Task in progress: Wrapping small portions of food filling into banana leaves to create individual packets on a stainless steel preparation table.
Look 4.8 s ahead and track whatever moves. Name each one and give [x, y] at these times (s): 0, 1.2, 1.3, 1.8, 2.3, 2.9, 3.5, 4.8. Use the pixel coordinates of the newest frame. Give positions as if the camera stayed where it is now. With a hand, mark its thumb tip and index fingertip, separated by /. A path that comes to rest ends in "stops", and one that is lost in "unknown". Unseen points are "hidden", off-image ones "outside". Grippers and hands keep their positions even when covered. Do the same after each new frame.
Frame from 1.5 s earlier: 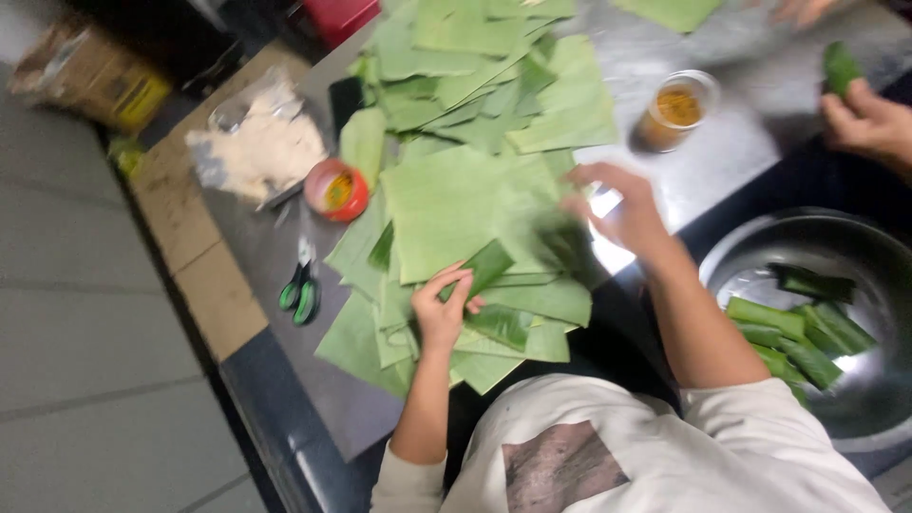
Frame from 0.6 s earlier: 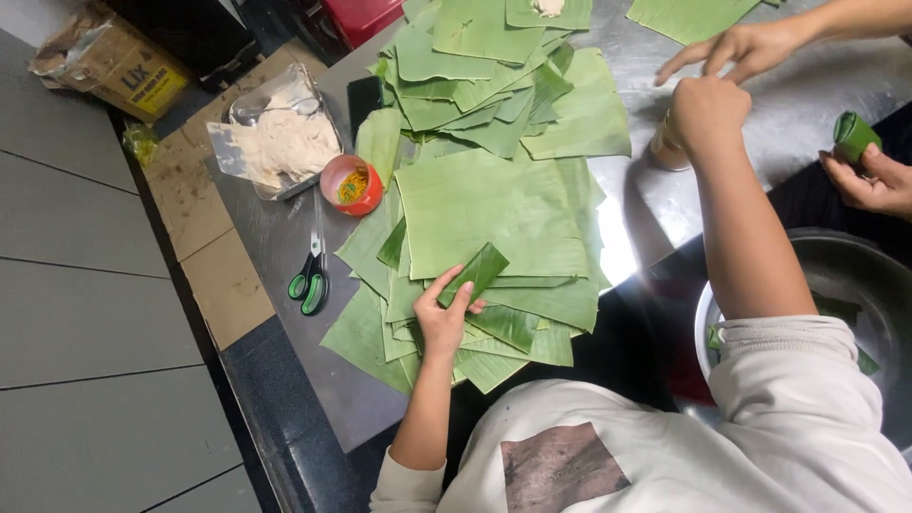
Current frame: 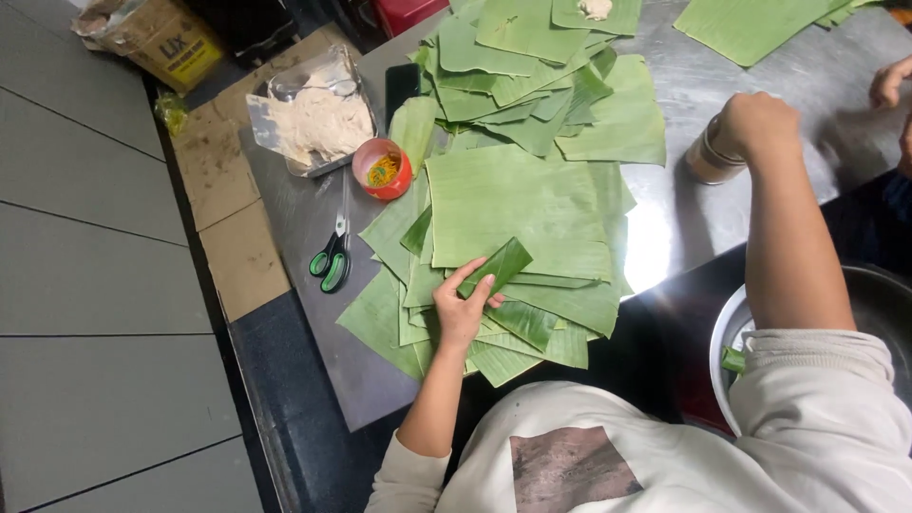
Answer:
wrapped banana leaf packet: [497, 266] [486, 267] [481, 260] [498, 280] [515, 286] [490, 253] [514, 248] hidden
thin yellow rubber band: hidden [497, 280] [488, 282] [504, 288] [527, 284] hidden hidden hidden
left hand: [492, 276]/[486, 258] [486, 279]/[490, 278] [479, 269]/[481, 269] [498, 295]/[501, 295] [502, 295]/[505, 295] [491, 268]/[481, 246] [476, 298]/[443, 277] [492, 290]/[472, 257]
right hand: [734, 121]/[740, 126] [503, 287]/[503, 287] [494, 309]/[498, 309] [533, 288]/[504, 285] [530, 316]/[508, 262] [514, 250]/[512, 232] [431, 269]/[437, 213] [478, 194]/[506, 146]

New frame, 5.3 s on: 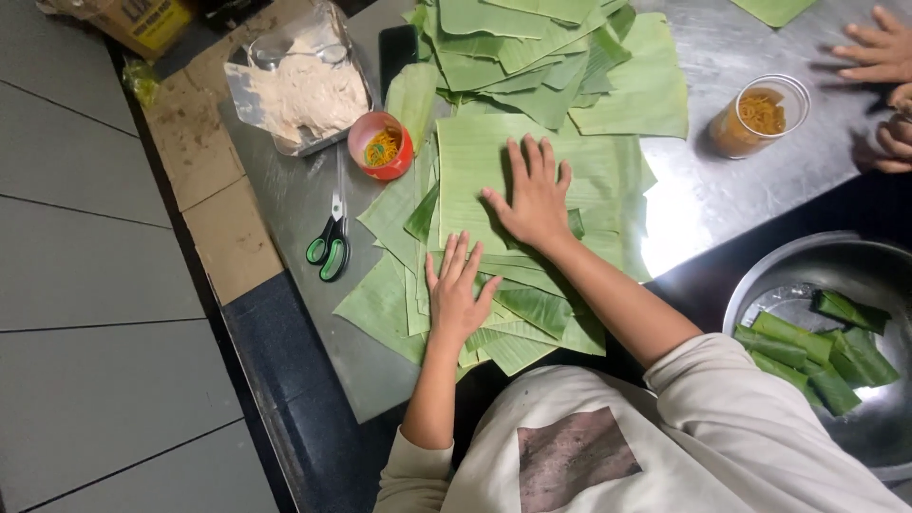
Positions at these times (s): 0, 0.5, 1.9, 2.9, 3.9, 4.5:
wrapped banana leaf packet: [570, 224] [533, 229] [707, 277] hidden hidden hidden
left hand: [501, 277]/[481, 245] [501, 280]/[482, 247] [482, 270]/[475, 258] [459, 278]/[460, 268] [532, 295]/[536, 308] [507, 287]/[510, 297]
right hand: [484, 189]/[508, 142] [519, 188]/[541, 149] [697, 298]/[717, 264] [764, 102]/[780, 86] [519, 305]/[523, 302] [549, 357]/[574, 342]

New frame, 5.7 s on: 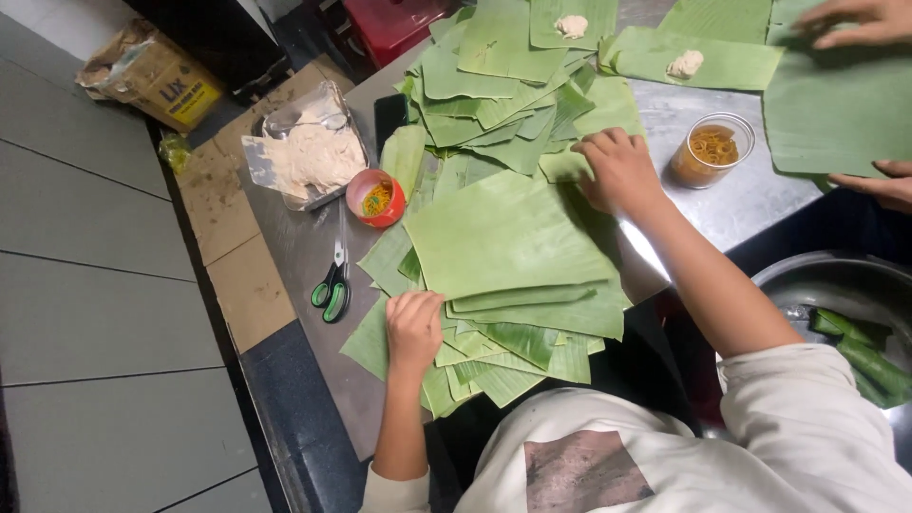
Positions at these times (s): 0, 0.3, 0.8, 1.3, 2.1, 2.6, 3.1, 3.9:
pale square banana leaf sheet: [604, 123] [606, 127] [543, 228] [515, 269] [518, 275] [522, 299] [537, 293] [527, 293]
left hand: [436, 302]/[444, 299] [516, 330]/[525, 326] [523, 326]/[519, 316] [506, 337]/[513, 325] [486, 327]/[485, 325] [537, 344]/[534, 349] [492, 336]/[495, 336] [521, 345]/[520, 324]
right hand: [583, 175]/[579, 149] [577, 165]/[579, 166] [535, 275]/[533, 273] [533, 336]/[523, 337] [586, 306]/[585, 317] [542, 339]/[526, 318] [584, 316]/[575, 309] [578, 320]/[573, 317]

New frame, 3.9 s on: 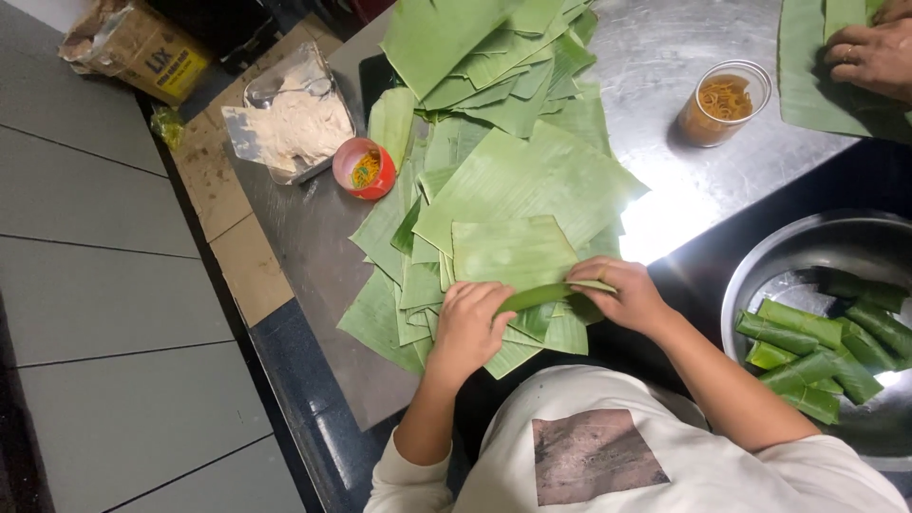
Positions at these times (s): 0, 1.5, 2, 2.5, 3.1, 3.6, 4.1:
pale square banana leaf sheet: [516, 259] [574, 142] [566, 140] stops
small banana leaf with filling: outside outside outside outside [574, 28] [551, 187] [550, 206]
left hand: [515, 313]/[514, 292] [516, 308]/[496, 273] [509, 306]/[495, 270] [509, 304]/[494, 273] [508, 305]/[494, 273] [500, 298]/[494, 280] [499, 300]/[502, 291]
right hand: [574, 286]/[569, 283] [628, 220]/[621, 202] [582, 35]/[587, 7] [568, 20]/outside [590, 74]/[587, 81] [510, 249]/[511, 244] [580, 266]/[570, 224]

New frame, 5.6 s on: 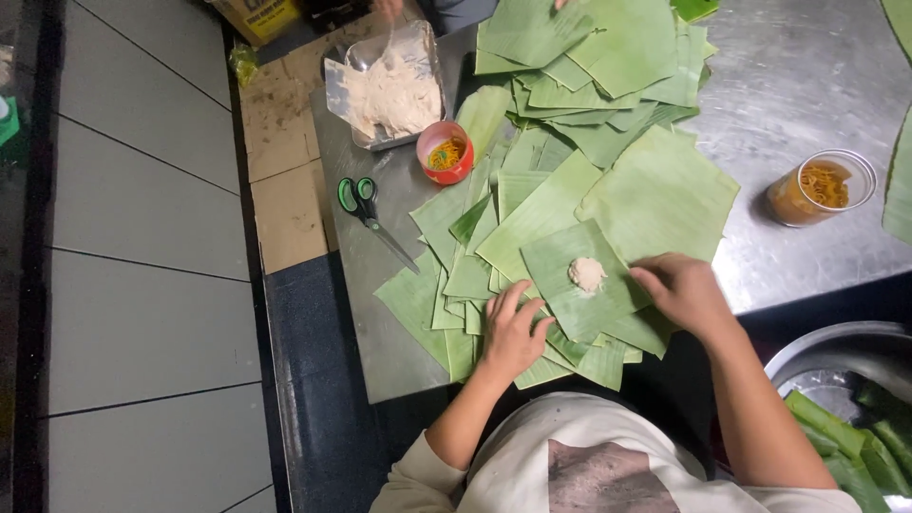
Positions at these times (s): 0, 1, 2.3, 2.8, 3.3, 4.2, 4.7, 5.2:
small banana leaf with filling: [583, 276] [585, 276] [582, 288] [603, 265] [602, 255] [589, 273] [593, 266] [589, 273]
left hand: [553, 317]/[542, 304] [544, 318]/[520, 283] [555, 311]/[556, 298] [589, 269]/[583, 256] [585, 249]/[579, 242] [571, 272]/[561, 269] [577, 269]/[572, 266] [570, 274]/[572, 264]
right hand: [630, 271]/[633, 265] [649, 292]/[631, 277] [619, 309]/[622, 303] [633, 271]/[641, 262] [635, 262]/[643, 254] [619, 283]/[645, 243] [573, 301]/[579, 270] [576, 303]/[587, 270]

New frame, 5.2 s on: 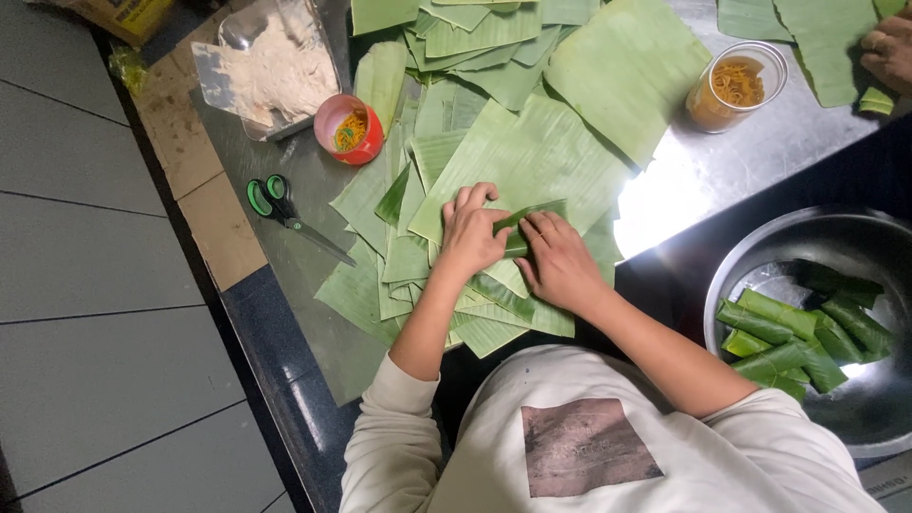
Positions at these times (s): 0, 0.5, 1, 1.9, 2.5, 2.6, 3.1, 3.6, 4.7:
small banana leaf with filling: [526, 227] [524, 238] stops
left hand: [508, 232]/[508, 221] [510, 232]/[511, 222] [511, 245]/[509, 226] [526, 270]/[529, 257] [515, 245]/[521, 234] [516, 239]/[513, 224] [513, 235]/[499, 223] [515, 230]/[501, 222] [589, 276]/[556, 219]
right hand: [520, 260]/[523, 224] [524, 269]/[523, 238] [536, 269]/[527, 249] [539, 271]/[538, 253] [547, 249]/[548, 235] [549, 246]/[551, 235] [551, 235]/[557, 220] [558, 260]/[556, 230] [560, 265]/[565, 227]

